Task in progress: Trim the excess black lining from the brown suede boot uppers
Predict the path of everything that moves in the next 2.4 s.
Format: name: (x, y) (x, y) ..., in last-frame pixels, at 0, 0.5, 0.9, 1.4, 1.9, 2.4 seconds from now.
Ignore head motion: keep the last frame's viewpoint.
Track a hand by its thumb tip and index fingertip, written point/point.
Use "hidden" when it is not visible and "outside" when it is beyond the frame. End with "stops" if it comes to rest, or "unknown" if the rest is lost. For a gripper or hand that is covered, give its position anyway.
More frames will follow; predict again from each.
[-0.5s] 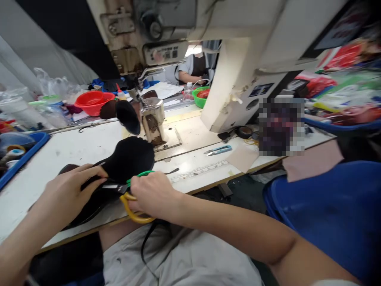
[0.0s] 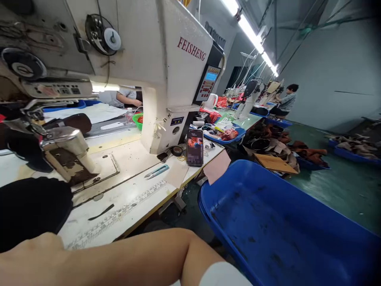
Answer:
scissors with green and yellow handles: (8, 272) (16, 264) (35, 249) (42, 242) (38, 267) outside

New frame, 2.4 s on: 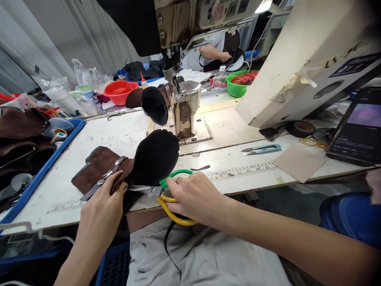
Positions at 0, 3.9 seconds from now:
brown suede boot upper with black lining: (126, 168) (148, 164)
scissors with green and yellow handles: (162, 192) (236, 179)
left hand: (123, 188)/(125, 185) (201, 168)/(197, 170)
right hand: (169, 198)/(176, 192) (242, 188)/(255, 183)

